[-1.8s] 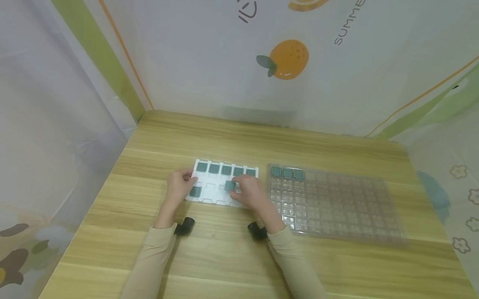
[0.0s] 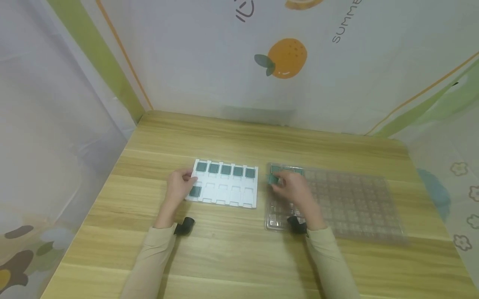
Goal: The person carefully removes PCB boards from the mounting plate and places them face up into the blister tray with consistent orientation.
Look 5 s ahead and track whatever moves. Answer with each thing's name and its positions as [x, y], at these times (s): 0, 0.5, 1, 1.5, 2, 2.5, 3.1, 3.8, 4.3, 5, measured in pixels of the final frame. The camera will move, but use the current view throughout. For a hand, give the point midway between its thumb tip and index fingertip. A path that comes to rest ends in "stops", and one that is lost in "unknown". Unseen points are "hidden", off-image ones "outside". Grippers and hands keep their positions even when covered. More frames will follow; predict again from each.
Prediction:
right hand: [270, 181] [273, 183] [274, 182] [273, 182] [271, 181] [265, 181] [254, 184] [238, 188] [225, 188] [206, 193]

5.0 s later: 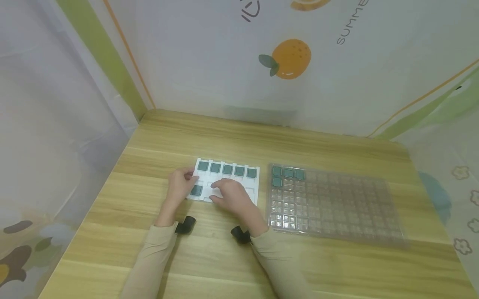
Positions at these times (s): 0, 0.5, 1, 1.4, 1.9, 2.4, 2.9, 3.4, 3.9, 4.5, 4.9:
small green square PCB: [197, 190] [197, 190] [196, 190] [196, 190] [197, 190] [204, 186] [214, 183] [223, 181] [237, 180] [255, 178] [270, 179]
right hand: [207, 192] [199, 192] [195, 192] [194, 192] [195, 192] [202, 189] [212, 185] [221, 183] [234, 181] [252, 180] [267, 180]

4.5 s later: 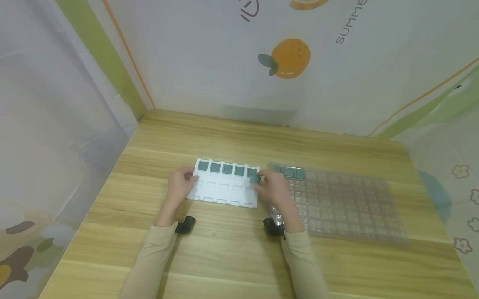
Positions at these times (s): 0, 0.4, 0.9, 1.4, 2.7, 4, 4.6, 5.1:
small green square PCB: [255, 178] [270, 179] [284, 182] [289, 182] [289, 181] hidden hidden [290, 184]
right hand: [252, 180] [267, 180] [281, 183] [288, 184] [285, 181] [264, 175] [256, 174] [252, 174]

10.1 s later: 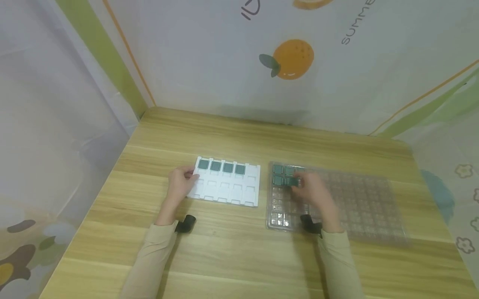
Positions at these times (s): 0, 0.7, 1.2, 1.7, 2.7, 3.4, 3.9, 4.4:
right hand: [290, 183] [300, 184] [300, 184] [299, 182] [282, 179] [268, 176] [256, 176] [246, 174]

